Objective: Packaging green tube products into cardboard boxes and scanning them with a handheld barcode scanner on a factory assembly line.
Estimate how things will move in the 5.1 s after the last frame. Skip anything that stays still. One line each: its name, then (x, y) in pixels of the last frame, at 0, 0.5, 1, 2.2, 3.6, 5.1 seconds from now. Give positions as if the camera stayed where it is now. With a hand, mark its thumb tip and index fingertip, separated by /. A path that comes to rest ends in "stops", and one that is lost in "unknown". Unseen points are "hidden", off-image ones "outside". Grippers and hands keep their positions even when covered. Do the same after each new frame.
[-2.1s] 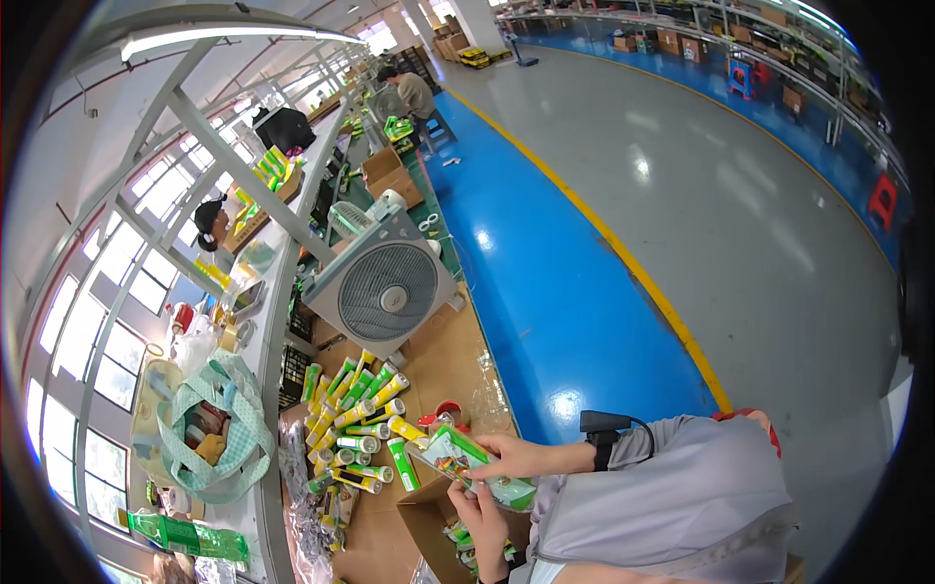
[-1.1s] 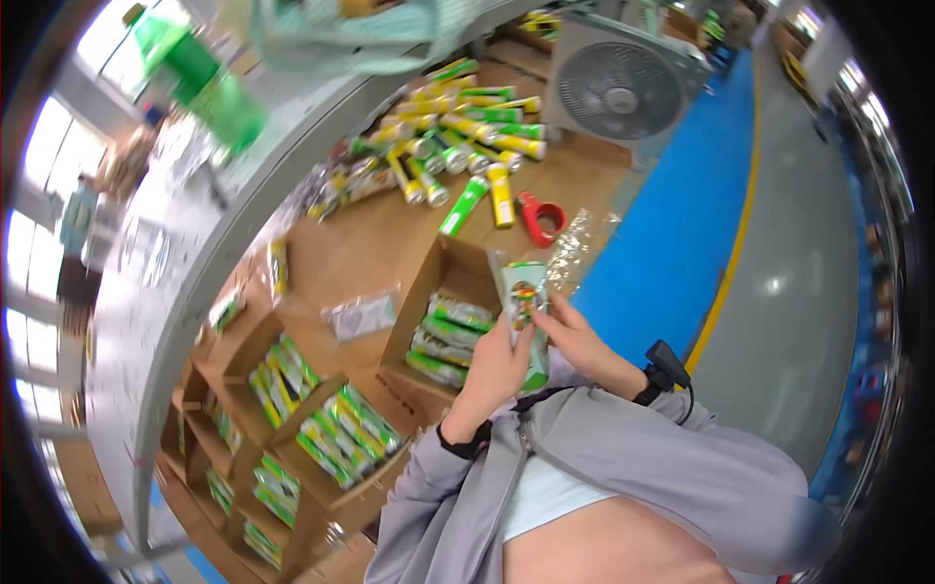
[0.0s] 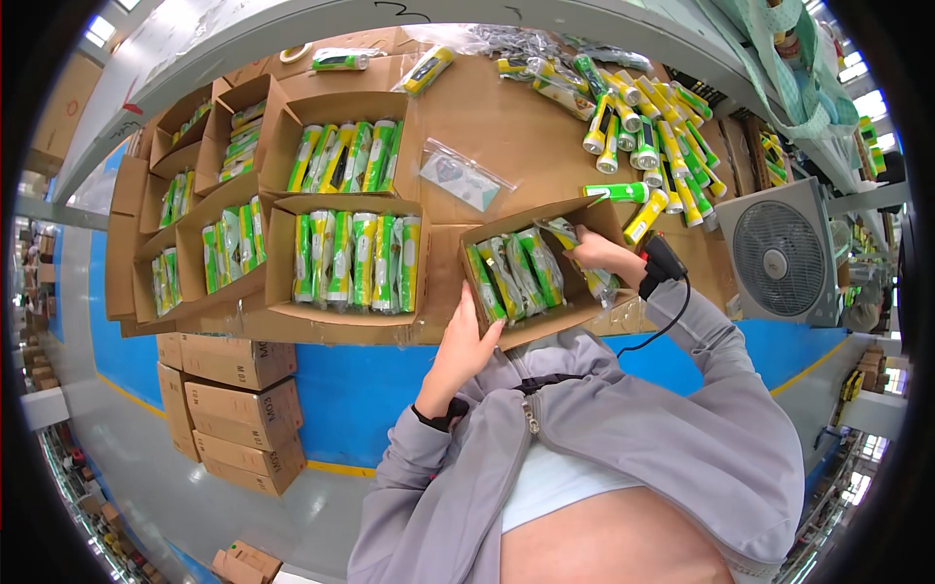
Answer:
bagged green flashlight: (581, 257) (565, 260) (550, 262) (563, 262) stops
bagged green flashlight: hidden hidden hidden (520, 141) (540, 318) (573, 342)
left hand: (498, 321)/(461, 279) (486, 331)/(468, 282) (485, 328)/(473, 279) (524, 139)/(500, 134) (537, 324)/(534, 322) (566, 346)/(573, 319)
right hand: (564, 261)/(575, 244) (562, 270)/(575, 256) (554, 283)/(564, 261) (581, 309)/(584, 280) (547, 348)/(545, 323) (591, 359)/(598, 331)

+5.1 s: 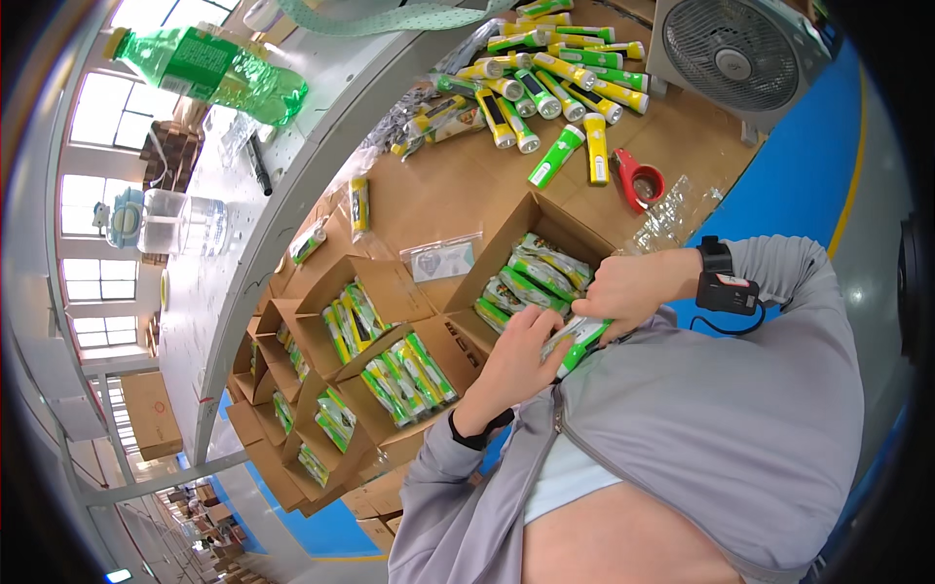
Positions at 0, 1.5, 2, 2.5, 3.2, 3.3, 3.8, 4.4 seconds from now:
bagged green flashlight: (579, 339) (571, 251) (554, 224) hidden hidden hidden hidden hidden
bagged yellow flashlight: (359, 206) hidden (359, 208) (446, 179) (535, 266) (527, 275) (518, 285) (506, 308)
left hand: (571, 349)/(565, 321) (392, 205)/(388, 204) (378, 224)/(366, 227) (446, 209)/(453, 202) (541, 324)/(507, 299) (556, 332)/(515, 303) (526, 359)/(486, 353) (536, 355)/(507, 345)
right hand: (611, 337)/(603, 307) (596, 272)/(597, 269) (583, 281)/(581, 273) (507, 248)/(513, 213) (513, 299)/(510, 279) (517, 295)/(511, 290) (501, 289)/(522, 286) (515, 322)/(527, 313)

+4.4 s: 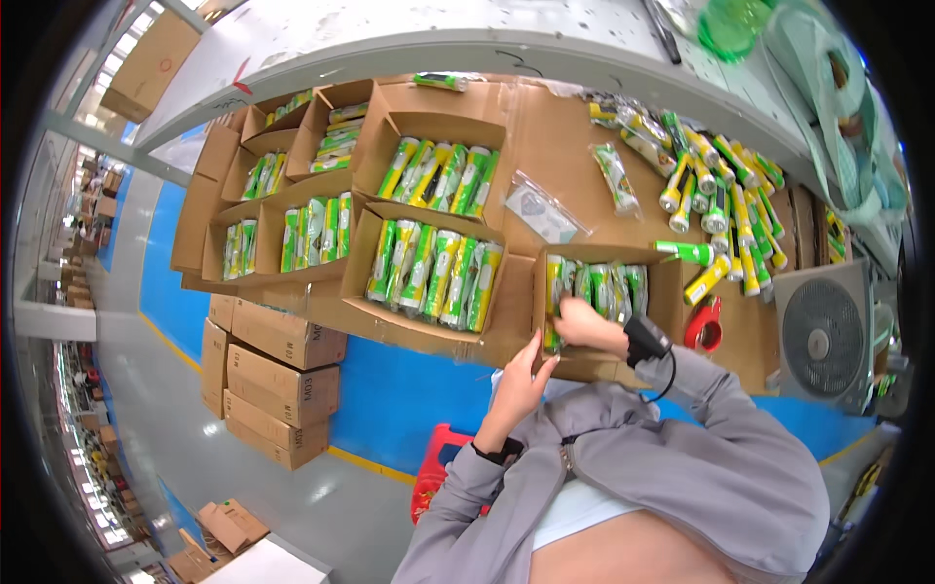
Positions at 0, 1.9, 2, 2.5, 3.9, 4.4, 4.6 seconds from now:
bagged green flashlight: hidden (619, 101) (653, 148) (672, 307) (580, 302) stops
left hand: (553, 359)/(537, 328) (514, 406)/(516, 391) (527, 428)/(527, 407) (563, 341)/(562, 332) (572, 372)/(542, 303) (562, 365)/(532, 305) (566, 366)/(531, 309)
right hand: (549, 315)/(560, 318) (593, 95)/(608, 74) (647, 152)/(654, 151) (676, 310)/(668, 291) (571, 328)/(594, 297) (597, 262)/(599, 271) (618, 189)/(630, 163)

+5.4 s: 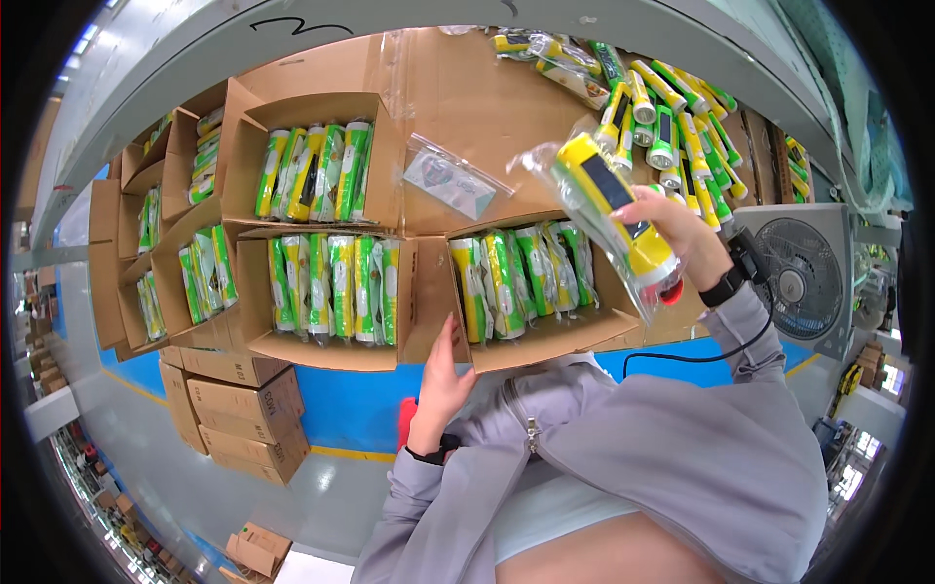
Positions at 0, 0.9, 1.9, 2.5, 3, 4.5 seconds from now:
bagged yellow flashlight: (614, 212) (517, 410) (513, 404) (591, 353) (581, 379) (532, 259)
left hand: (480, 364)/(448, 317) (505, 373)/(493, 325) (516, 423)/(495, 382) (479, 393)/(470, 338) (511, 396)/(505, 352) (488, 335)/(450, 295)
right hand: (617, 211)/(599, 203) (509, 433)/(512, 383) (516, 438)/(529, 390) (567, 376)/(576, 332) (555, 401)/(550, 360) (533, 291)/(556, 272)

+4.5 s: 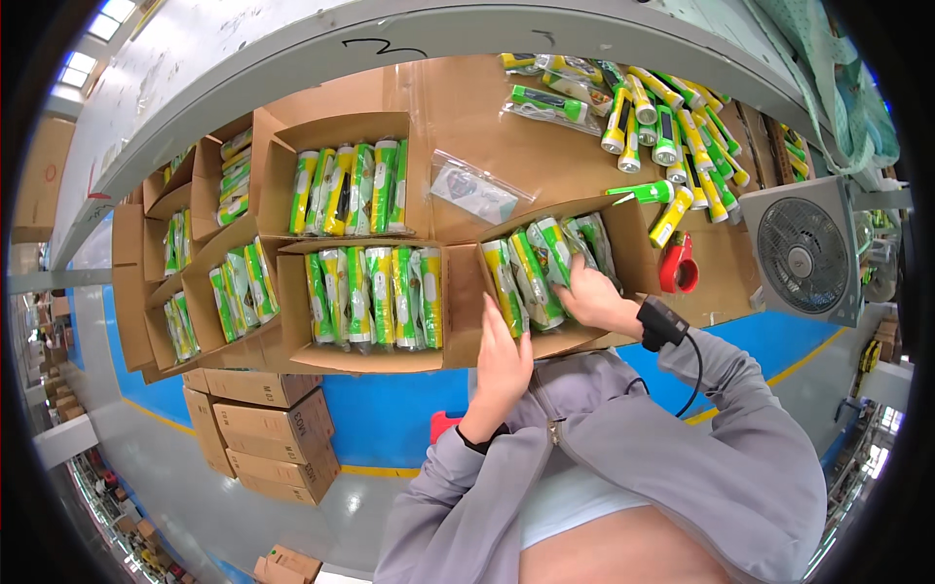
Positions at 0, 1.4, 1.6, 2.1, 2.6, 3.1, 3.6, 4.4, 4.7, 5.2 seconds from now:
bagged green flashlight: (549, 105) (549, 105) (536, 103) (576, 102) (622, 242) (573, 257) (564, 253) (574, 257) stops
bagged green flashlight with white cord: hidden hidden hidden hidden hidden hidden hidden hidden (614, 175) (687, 177)
left hand: (524, 331)/(486, 295) (502, 339)/(477, 313) (503, 341)/(480, 316) (506, 339)/(488, 315) (507, 336)/(488, 307) (511, 333)/(492, 303) (512, 334)/(493, 306) (503, 345)/(485, 320) (504, 343)/(485, 317) (504, 333)/(487, 303)
right hand: (560, 289)/(580, 269) (600, 144)/(601, 121) (548, 115)/(551, 95) (577, 130)/(583, 105) (620, 261)/(630, 236) (572, 272)/(572, 258) (558, 265)/(575, 260) (580, 125)/(581, 115) (583, 148)/(586, 140) (698, 195)/(653, 175)

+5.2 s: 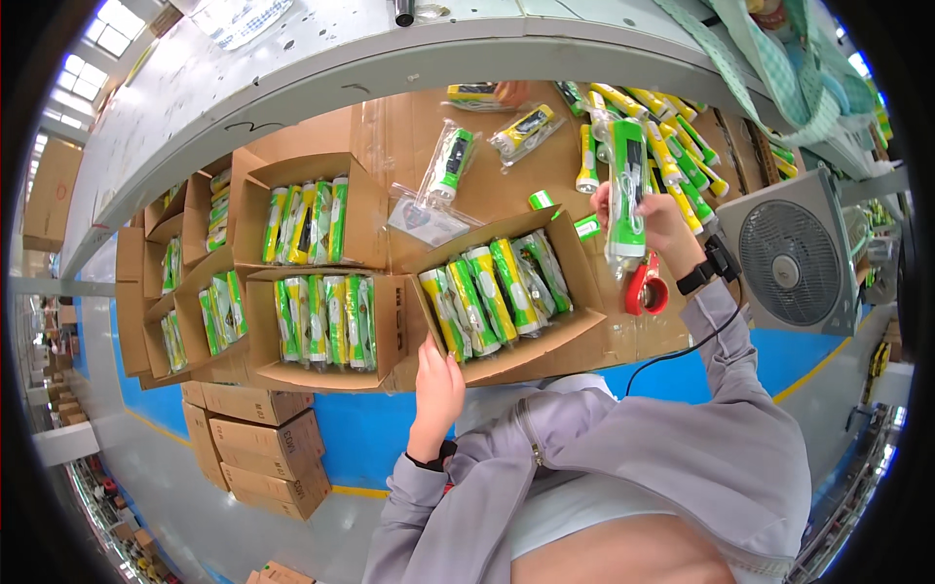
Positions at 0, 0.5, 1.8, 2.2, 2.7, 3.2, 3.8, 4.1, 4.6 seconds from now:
bagged green flashlight with white cord: (628, 190) (579, 278) (529, 402) (523, 385) (528, 407) (526, 405) (504, 380) (504, 380) (468, 351)
left hand: (448, 358)/(431, 329) (446, 351)/(418, 319) (511, 355)/(509, 351) (494, 332)/(492, 325) (506, 357)/(503, 343) (504, 361)/(496, 348) (474, 330)/(470, 325) (485, 345)/(478, 335) (433, 289)/(443, 295)
right hand: (640, 208)/(593, 192) (589, 263)/(566, 264) (519, 404)/(501, 383) (543, 419)/(519, 394) (541, 446)/(516, 421) (522, 411)/(499, 378) (540, 414)/(518, 394) (515, 430)/(506, 396) (493, 387)/(487, 379)

